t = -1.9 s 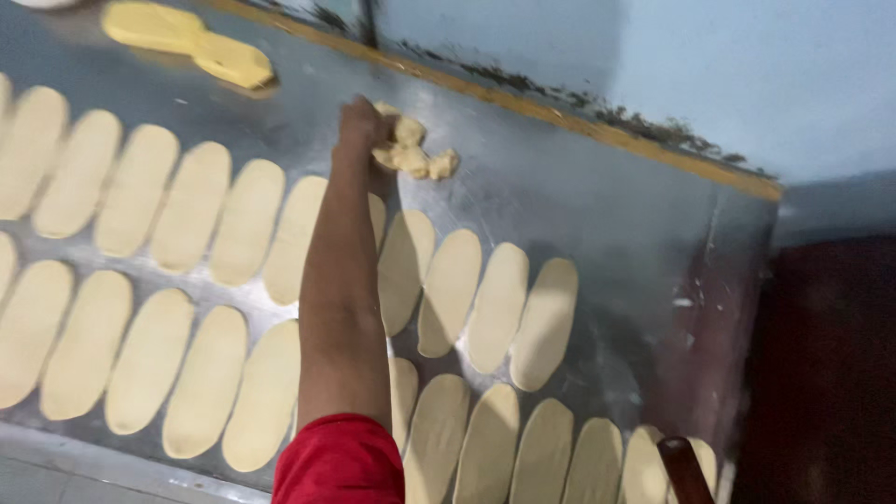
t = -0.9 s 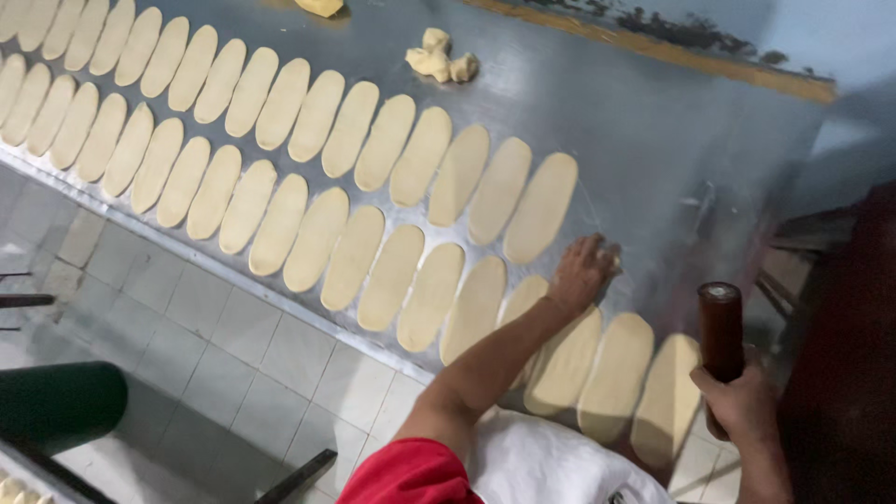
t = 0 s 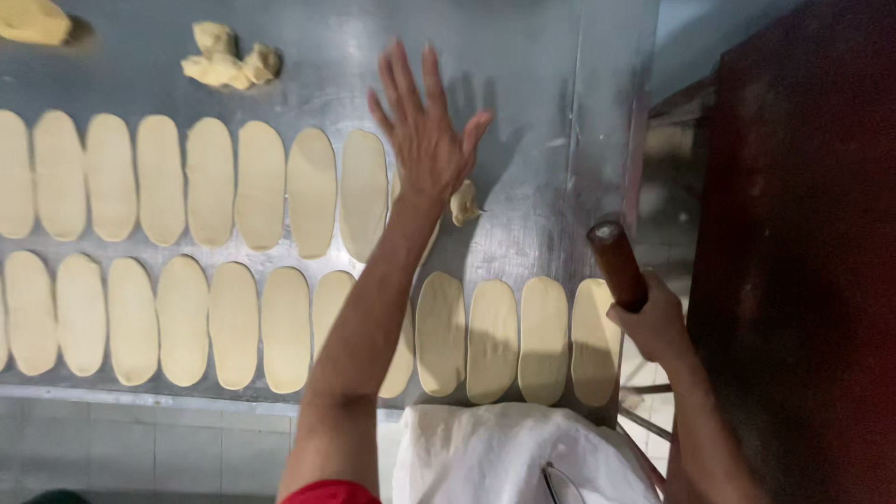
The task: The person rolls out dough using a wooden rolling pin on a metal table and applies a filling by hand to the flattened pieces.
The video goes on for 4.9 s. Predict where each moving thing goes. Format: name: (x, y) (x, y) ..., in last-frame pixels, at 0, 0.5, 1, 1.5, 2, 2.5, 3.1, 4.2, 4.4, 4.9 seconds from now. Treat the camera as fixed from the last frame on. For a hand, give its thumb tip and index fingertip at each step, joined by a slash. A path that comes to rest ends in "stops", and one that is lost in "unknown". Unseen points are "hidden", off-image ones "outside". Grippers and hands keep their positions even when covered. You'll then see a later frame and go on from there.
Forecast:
wooden rolling pin: (623, 277) (561, 223) (504, 150) (504, 208) (494, 213) (512, 152) (687, 292) (613, 324) (604, 324) (616, 314)
piece of pale dough: (465, 203) (465, 203) (447, 185) (458, 161) (448, 185) (553, 198) stops
left hand: (486, 115)/(426, 60) (449, 160)/(412, 124) (459, 88)/(437, 51) (457, 178)/(436, 135) (444, 199)/(429, 161) (405, 88)/(379, 60) (532, 193)/(508, 154) (320, 247)/(281, 214) (316, 258)/(273, 221) (346, 194)/(322, 162)
right hand: (611, 308)/(628, 283) (543, 245)/(559, 196) (494, 173)/(497, 125) (492, 230)/(491, 190) (487, 239)/(488, 201) (506, 172)/(517, 137) (671, 316)/(689, 294) (602, 358)/(619, 331) (587, 353)/(606, 331) (604, 349)/(627, 324)

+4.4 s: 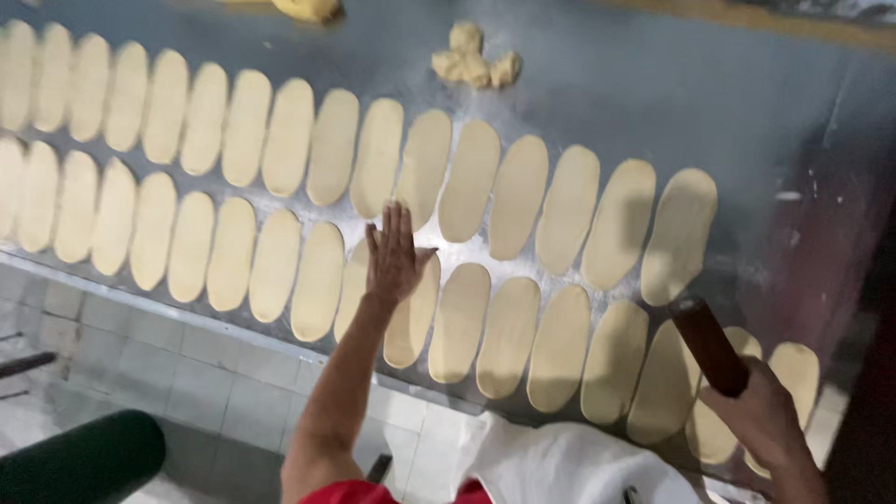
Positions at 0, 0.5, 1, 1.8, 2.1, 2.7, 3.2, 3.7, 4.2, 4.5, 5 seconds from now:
wooden rolling pin: (725, 367) (735, 359) (751, 358) (778, 357) (819, 358) (820, 342) (767, 268) (629, 188) (625, 192) (609, 243) (642, 136)
piece of pale dough: (466, 38) (466, 38) (460, 17) (717, 198) (746, 206) (728, 186) (660, 175) (585, 163) (595, 101) (597, 130) (595, 151)
left hand: (437, 249)/(405, 209) (476, 194)/(461, 160) (468, 18)/(443, 10) (685, 215)/(699, 183) (681, 231)/(687, 198) (671, 186)/(634, 156) (690, 165)/(657, 109) (581, 145)/(573, 109) (579, 144)/(561, 101) (563, 237)/(553, 194) (599, 63)/(572, 27)
right hand: (703, 394)/(723, 375) (719, 393)/(745, 372) unknown

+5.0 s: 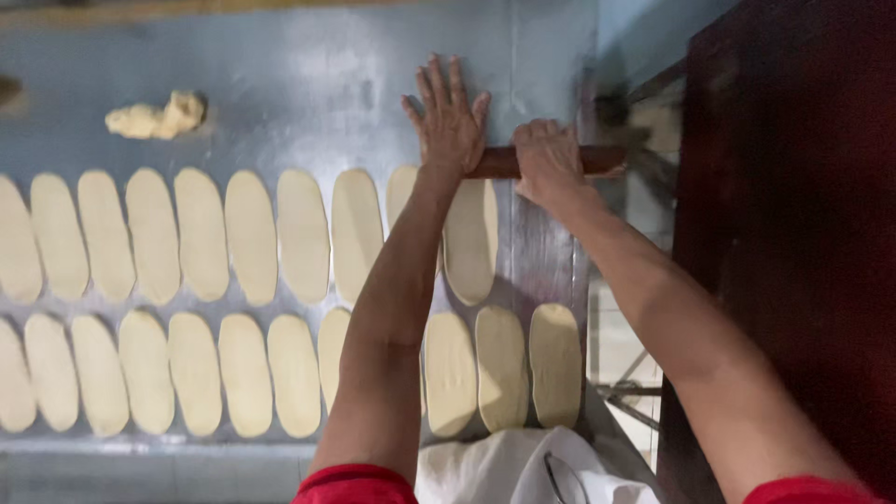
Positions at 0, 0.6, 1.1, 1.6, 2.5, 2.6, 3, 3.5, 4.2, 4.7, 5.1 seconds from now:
wooden rolling pin: (539, 162) (585, 308) (656, 347) (628, 320) (615, 244) (588, 243) (568, 193) (577, 211) (576, 198) (565, 213) (553, 293)
piece of pale dough: (183, 111) (183, 111) (270, 133) (526, 227) (505, 230) (503, 230) (498, 220) (519, 173) (514, 238) (509, 212) (507, 215)
left hand: (485, 98)/(452, 64) (391, 246)/(378, 220) (322, 128)/(304, 112) (525, 224)/(501, 204) (554, 204)/(512, 147) (510, 189)/(465, 138) (512, 158)/(499, 123) (522, 168)/(501, 125) (516, 165)/(497, 129) (519, 153)/(498, 107) (496, 310)/(479, 272)
right hand: (524, 185)/(522, 145) (567, 317)/(570, 286) (606, 307)/(620, 281) (614, 334)/(626, 305) (609, 280)/(626, 249) (576, 264)/(590, 226) (535, 214)/(539, 174) (549, 234)/(547, 198) (548, 225)/(550, 176) (539, 236)/(544, 191) (543, 305)/(543, 266)

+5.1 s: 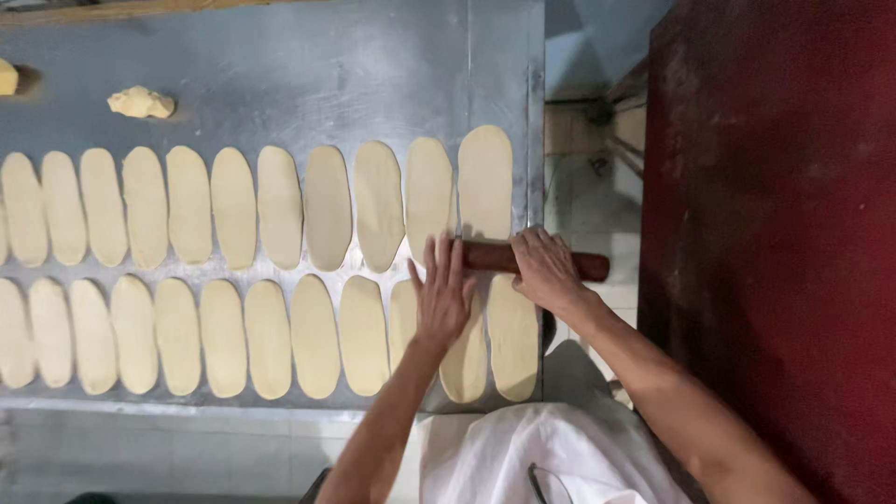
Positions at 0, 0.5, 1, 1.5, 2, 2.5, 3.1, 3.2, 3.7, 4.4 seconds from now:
wooden rolling pin: (525, 260) (483, 73) (443, 98) (443, 98) (443, 98) hidden hidden hidden hidden hidden
piece of pale dough: (484, 189) (525, 197) (525, 197) (525, 197) (525, 197) (525, 197) hidden hidden hidden hidden
left hand: (471, 278)/(453, 239) (441, 258)/(417, 227) (497, 223)/(464, 184) (479, 236)/(446, 203) outside outside outside outside (151, 479)/(147, 463) (52, 86)/(93, 99)
right hand: (517, 275)/(517, 236) (487, 101)/(482, 61) (539, 122)/(556, 69) (519, 232)/(526, 189) (528, 236)/(548, 188) (420, 357)/(410, 328) (266, 431)/(243, 422) (245, 417)/(223, 405) (253, 379)/(243, 359) (352, 356)/(366, 341)

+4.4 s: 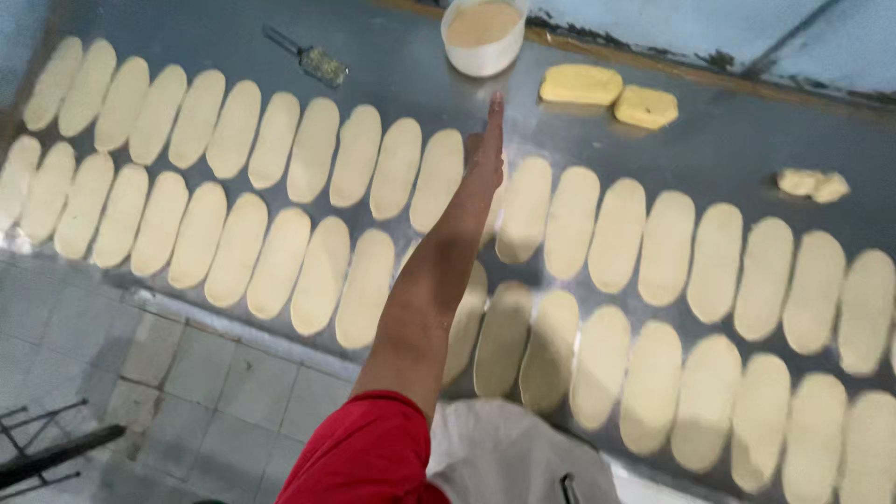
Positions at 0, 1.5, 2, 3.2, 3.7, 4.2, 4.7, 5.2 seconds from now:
white bowl of tan filling: (483, 34) (226, 317) (105, 339) (2, 232) (7, 221) (5, 201) (47, 192) (98, 184)
left hand: (510, 112)/(491, 129) (182, 326)/(202, 317) (41, 350)/(83, 338) outside outside outside outside/(24, 178) (33, 173)/(57, 170)
right hand: (702, 442)/(717, 429) (240, 321)/(237, 300) (129, 361)/(134, 361) (62, 173)/(63, 164) (124, 174)/(122, 156) (124, 166)/(127, 151) (12, 209)/(34, 204) (166, 163)/(165, 149)

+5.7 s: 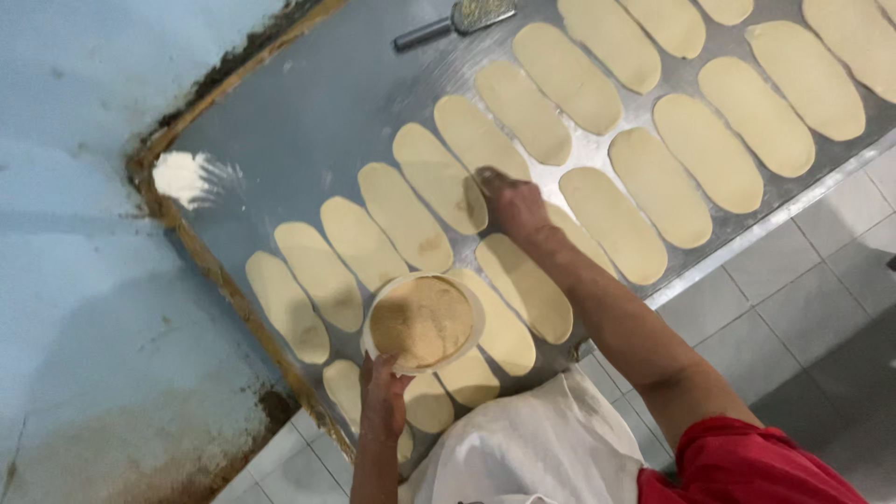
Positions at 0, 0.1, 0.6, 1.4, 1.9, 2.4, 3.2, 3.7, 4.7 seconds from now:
white bowl of tan filling: (421, 322) (426, 317) (425, 329) outside outside outside (557, 464) (562, 447) (594, 407)
left hand: (388, 356)/(388, 337) (388, 352)/(386, 332) (392, 362)/(390, 339) outside outside outside (528, 491)/(523, 455) (529, 479)/(522, 445) (564, 434)/(552, 405)
right hand: (489, 195)/(479, 177) (500, 190)/(488, 170) (484, 272)/(480, 276) outside (460, 443)/(443, 431) (537, 449)/(525, 425) (564, 481)/(556, 473) (613, 331)/(598, 316) (610, 432)/(609, 424)

